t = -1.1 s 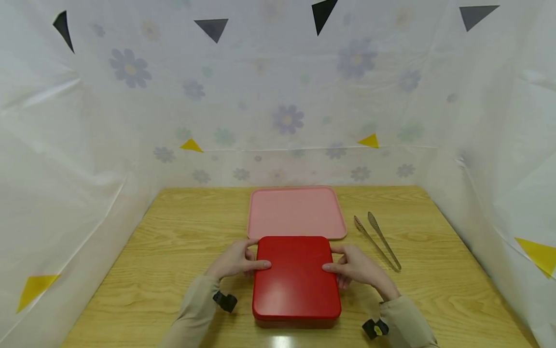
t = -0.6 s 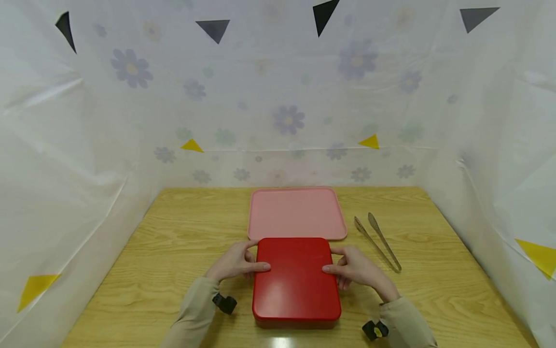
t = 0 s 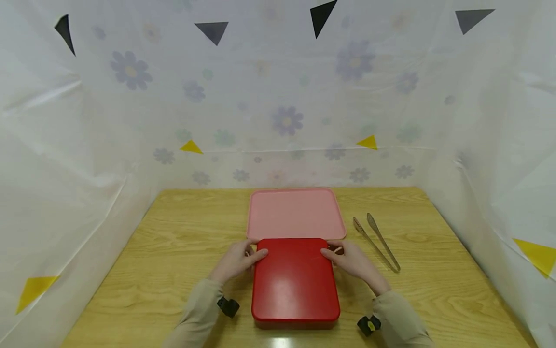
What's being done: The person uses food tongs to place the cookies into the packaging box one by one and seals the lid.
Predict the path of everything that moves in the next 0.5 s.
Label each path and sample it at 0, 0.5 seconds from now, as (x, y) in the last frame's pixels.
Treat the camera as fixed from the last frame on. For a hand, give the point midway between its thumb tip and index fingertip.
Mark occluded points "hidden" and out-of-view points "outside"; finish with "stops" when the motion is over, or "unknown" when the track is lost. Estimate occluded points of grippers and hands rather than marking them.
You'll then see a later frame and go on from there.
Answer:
left hand: (268, 249) (282, 274)

